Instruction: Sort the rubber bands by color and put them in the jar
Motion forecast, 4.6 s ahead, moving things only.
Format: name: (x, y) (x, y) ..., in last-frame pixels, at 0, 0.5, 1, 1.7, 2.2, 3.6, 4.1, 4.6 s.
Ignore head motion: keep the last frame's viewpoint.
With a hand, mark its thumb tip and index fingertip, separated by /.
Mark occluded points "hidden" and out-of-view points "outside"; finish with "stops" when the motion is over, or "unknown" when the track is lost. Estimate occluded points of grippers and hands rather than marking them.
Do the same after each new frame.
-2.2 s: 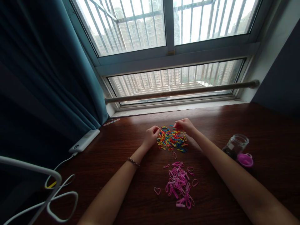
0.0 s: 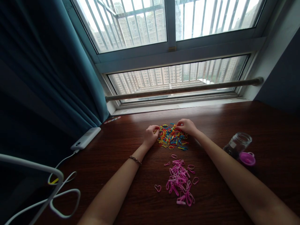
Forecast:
left hand: (158, 130)/(160, 129) (165, 135)/(168, 132) (154, 127)/(156, 125) (164, 132)/(167, 128) (158, 129)/(161, 127) (169, 137)/(173, 132) (169, 136)/(171, 132) (163, 130)/(164, 129)
right hand: (176, 127)/(177, 127) (176, 124)/(177, 123) (179, 157)/(174, 156) (187, 124)/(184, 124) (176, 138)/(173, 131) (184, 130)/(181, 130) (184, 130)/(181, 129) (188, 126)/(185, 125)

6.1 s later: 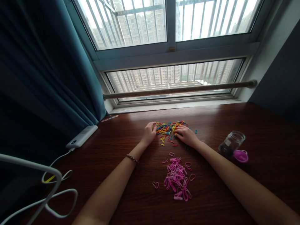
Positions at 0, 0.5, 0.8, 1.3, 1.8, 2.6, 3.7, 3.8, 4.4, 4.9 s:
left hand: (157, 127)/(157, 125) (160, 130)/(161, 125) (161, 131)/(163, 132) (166, 136)/(168, 128) (163, 132)/(162, 126) (158, 130)/(157, 125) (158, 130)/(156, 125) (159, 132)/(158, 125) (153, 127)/(152, 123) (153, 126)/(152, 124)
right hand: (176, 134)/(173, 134) (188, 126)/(186, 123) (178, 131)/(175, 132) (185, 122)/(181, 122) (176, 131)/(172, 129) (179, 130)/(178, 127) (190, 126)/(186, 121) stops

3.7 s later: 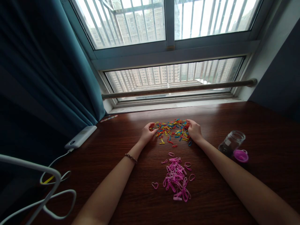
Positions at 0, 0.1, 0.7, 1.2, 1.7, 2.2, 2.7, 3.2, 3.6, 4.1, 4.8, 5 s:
left hand: (157, 130)/(156, 125) (158, 132)/(157, 125) (152, 127)/(151, 123) (152, 126)/(151, 124) (165, 135)/(168, 129) (162, 133)/(160, 127) (158, 126)/(159, 128) (175, 144)/(179, 145) (174, 144)/(179, 144) (157, 129)/(156, 130) (164, 131)/(168, 136) (165, 132)/(170, 136)
right hand: (190, 126)/(185, 120) (190, 125)/(185, 121) (189, 124)/(185, 121) (188, 125)/(184, 122) (171, 140)/(165, 137) (180, 129)/(178, 129) (189, 121)/(185, 121) (189, 120)/(186, 121) (188, 121)/(185, 123) (190, 121)/(189, 127) (180, 124)/(181, 138) (181, 124)/(177, 132)

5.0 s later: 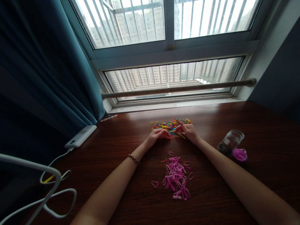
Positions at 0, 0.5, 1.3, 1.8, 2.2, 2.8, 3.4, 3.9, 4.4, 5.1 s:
left hand: (165, 131)/(170, 135) (168, 132)/(173, 136) (158, 125)/(163, 126) (162, 129)/(162, 125) (157, 125)/(153, 121) (153, 124)/(159, 124) (155, 139)/(158, 141) (164, 162)/(168, 161) (169, 169)/(174, 158) (158, 174)/(153, 189)
right hand: (180, 123)/(177, 132) (182, 122)/(177, 131) (191, 118)/(185, 126) (176, 128)/(174, 124) (183, 124)/(189, 119) (183, 123)/(178, 122) (180, 134)/(187, 148) (189, 164)/(184, 164) (185, 171)/(179, 156) (186, 203)/(178, 206)

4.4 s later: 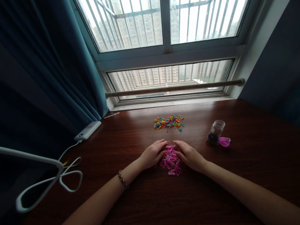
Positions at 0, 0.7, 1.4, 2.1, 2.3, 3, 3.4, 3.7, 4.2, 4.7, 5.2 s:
bunch of pink rubber bands: (171, 160) (169, 158) (171, 156) (170, 157) (170, 157) (170, 157) (170, 157) (170, 157) (170, 157) (168, 156) (166, 156)
left hand: (165, 152)/(169, 144) (155, 154)/(152, 166) (158, 145)/(157, 152) (160, 146)/(159, 151) (160, 148)/(160, 153) (161, 149)/(161, 153) (161, 149)/(161, 153) (161, 149)/(161, 153) (161, 150)/(161, 154) (161, 148)/(163, 141) (166, 157)/(168, 148)
right hand: (177, 152)/(173, 142) (176, 171)/(170, 174) (182, 146)/(177, 149) (178, 150)/(175, 152) (180, 149)/(175, 147) (208, 132)/(225, 119) (206, 134)/(217, 122) (205, 135)/(215, 122) (208, 140)/(224, 124) (174, 167)/(170, 148) (172, 155)/(171, 157)

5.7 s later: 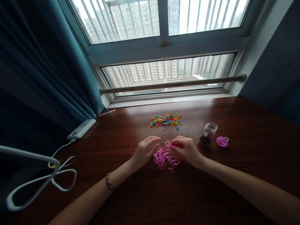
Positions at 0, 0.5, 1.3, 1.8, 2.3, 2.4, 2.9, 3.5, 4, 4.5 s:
bunch of pink rubber bands: (165, 153) (171, 141) (172, 142) (171, 138) (174, 144) (173, 144) (173, 141) (174, 145) (172, 141) (172, 139)
left hand: (159, 145)/(162, 140) (172, 134)/(175, 140) (174, 141)/(173, 140) (170, 137)/(169, 136) (176, 145)/(175, 143) (176, 144)/(175, 143) (174, 140)/(175, 138) (175, 145)/(175, 143) (172, 141)/(172, 138) (171, 137)/(175, 135)
right hand: (171, 146)/(170, 146) (175, 139)/(172, 141) (174, 141)/(176, 143) (176, 137)/(173, 136) (174, 142)/(176, 143) (174, 143)/(175, 144) (175, 140)/(174, 141) (175, 146)/(176, 140) (173, 143)/(171, 140) (176, 138)/(175, 138)

